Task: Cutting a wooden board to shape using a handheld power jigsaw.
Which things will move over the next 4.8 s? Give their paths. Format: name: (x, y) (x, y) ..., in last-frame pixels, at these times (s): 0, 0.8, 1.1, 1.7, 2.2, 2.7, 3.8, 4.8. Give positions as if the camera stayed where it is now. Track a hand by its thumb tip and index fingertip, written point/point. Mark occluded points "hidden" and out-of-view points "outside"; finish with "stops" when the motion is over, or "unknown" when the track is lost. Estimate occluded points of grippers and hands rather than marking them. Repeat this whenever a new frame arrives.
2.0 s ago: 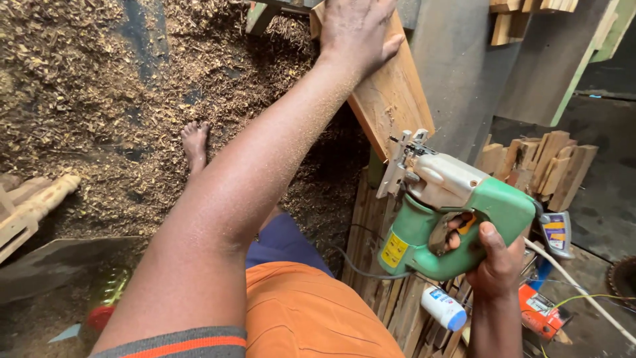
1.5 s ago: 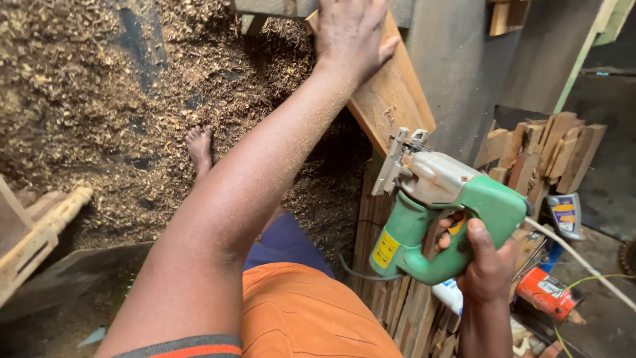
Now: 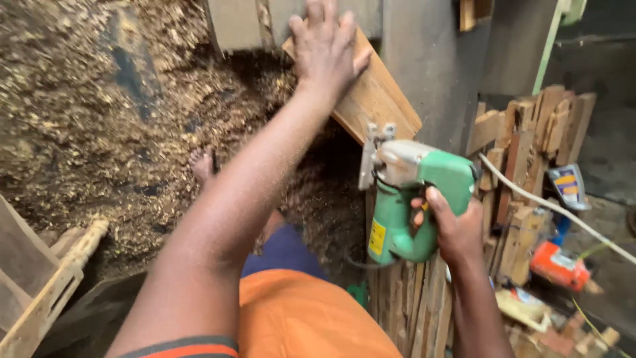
left hand: (365, 47)/(337, 17) (370, 50)/(342, 20) (369, 93)/(379, 29) (309, 105)/(368, 33) stops

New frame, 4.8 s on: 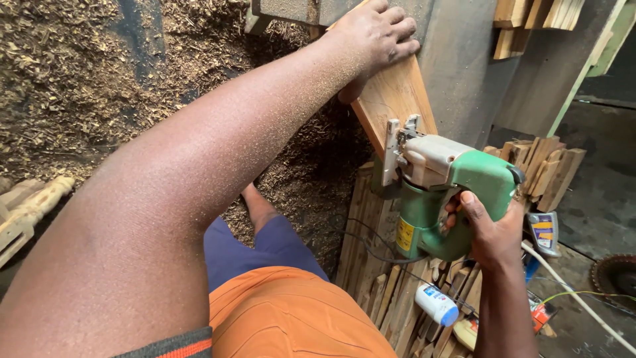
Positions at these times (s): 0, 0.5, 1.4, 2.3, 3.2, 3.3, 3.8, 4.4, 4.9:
green and silver power jigsaw: (447, 191) (448, 189) (448, 185) (446, 181) (445, 177) (445, 176) (445, 174) (440, 173) (439, 174)
left hand: (338, 95)/(412, 34) (338, 92)/(413, 31) (336, 96)/(412, 34) (337, 98)/(411, 39) (333, 98)/(405, 35) (334, 99)/(406, 35) (332, 102)/(406, 36) (335, 85)/(408, 36) (338, 77)/(408, 36)
right hand: (464, 195)/(459, 191) (465, 192)/(460, 191) (463, 190)/(459, 189) (464, 189)/(460, 187) (462, 186)/(460, 182) (462, 186)/(459, 181) (463, 185)/(460, 178) (457, 183)/(453, 174) (456, 184)/(454, 175)

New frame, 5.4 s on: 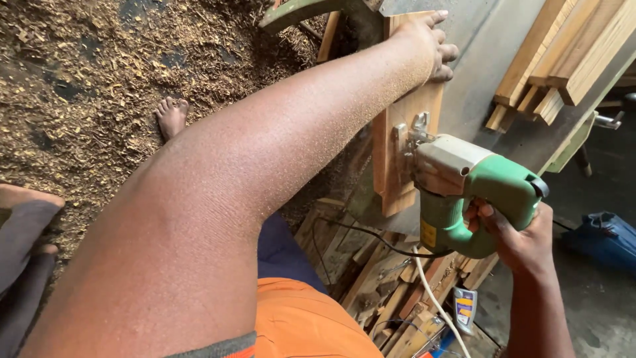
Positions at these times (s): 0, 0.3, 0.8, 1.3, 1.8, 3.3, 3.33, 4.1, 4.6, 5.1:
green and silver power jigsaw: (467, 189) (468, 188) (467, 186) (466, 185) (466, 182) (465, 178) (460, 176) (467, 173) (478, 166) (475, 174)
wide notched wooden board: (409, 110) (410, 109) (405, 110) (405, 109) (404, 108) (402, 111) (401, 111) (401, 111) (412, 96) (408, 104)
left hand: (376, 88)/(450, 75) (376, 85)/(449, 74) (377, 90)/(448, 74) (374, 87)/(448, 73) (375, 94)/(447, 74) (373, 95)/(445, 77) (373, 95)/(445, 77) (372, 105)/(444, 74) (442, 31)/outside (456, 14)/outside
right hand: (483, 205)/(479, 196) (486, 205)/(479, 194) (484, 202)/(478, 195) (482, 201)/(478, 195) (483, 200)/(479, 192) (482, 200)/(478, 195) (482, 200)/(478, 195) (482, 196)/(481, 187) (500, 196)/(494, 184) (491, 199)/(489, 189)

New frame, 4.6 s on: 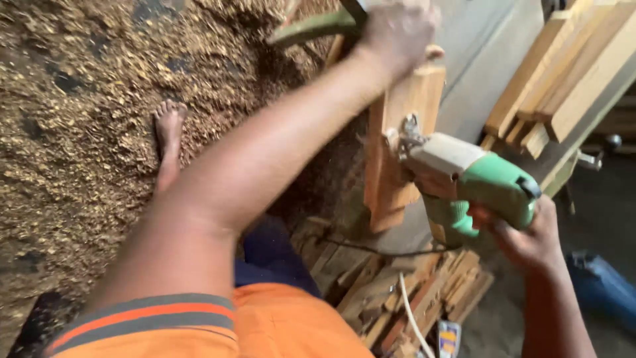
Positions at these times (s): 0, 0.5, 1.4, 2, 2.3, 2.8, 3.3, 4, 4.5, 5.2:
green and silver power jigsaw: (463, 184) (460, 191) (462, 192) (464, 190) (466, 190) (473, 189) (475, 189) (473, 186) (474, 182) (477, 178)
left hand: (432, 64)/(413, 29) (444, 51)/(415, 30) (446, 47)/(421, 31) (450, 46)/(419, 39) (453, 48)/(426, 36) (460, 46)/(430, 34) (461, 46)/(430, 34) (462, 45)/(430, 36) (462, 43)/(431, 30) (465, 43)/(433, 24)
right hand: (482, 212)/(477, 201) (474, 214)/(473, 205) (478, 212)/(474, 210) (481, 206)/(476, 202) (484, 208)/(479, 201) (493, 208)/(488, 204) (493, 207)/(489, 205) (491, 206)/(489, 201) (492, 205)/(491, 201) (495, 203)/(496, 193)

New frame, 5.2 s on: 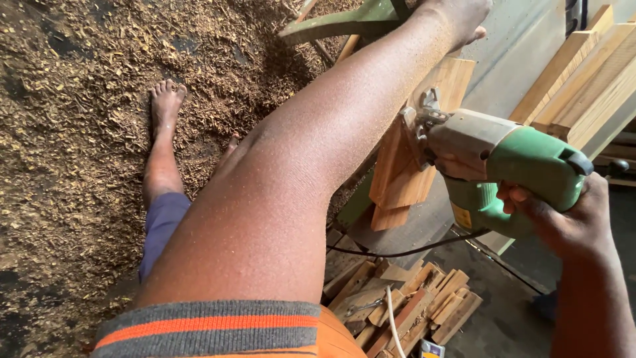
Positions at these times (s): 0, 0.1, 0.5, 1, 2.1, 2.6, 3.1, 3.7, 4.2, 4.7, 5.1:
right hand: (513, 191)/(513, 181) (514, 190)/(513, 179) (515, 187)/(515, 177) (516, 186)/(516, 175) (517, 185)/(516, 175) (517, 187)/(514, 181) (517, 185)/(514, 180) (510, 184)/(506, 178) (507, 181)/(502, 177) stops

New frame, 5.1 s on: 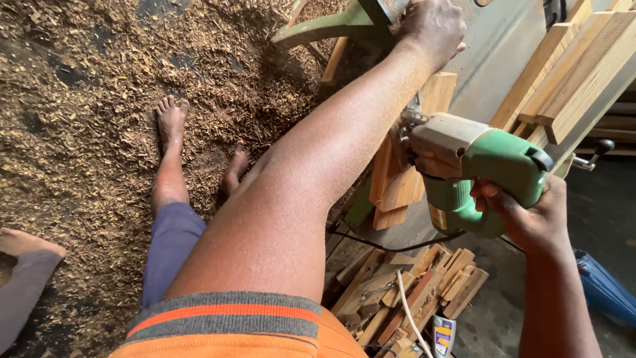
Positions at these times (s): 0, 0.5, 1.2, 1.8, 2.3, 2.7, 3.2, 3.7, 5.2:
left hand: (462, 47)/(436, 29) (463, 49)/(431, 31) (463, 49)/(432, 34) (461, 52)/(434, 36) (462, 52)/(428, 37) (459, 55)/(428, 42) stops

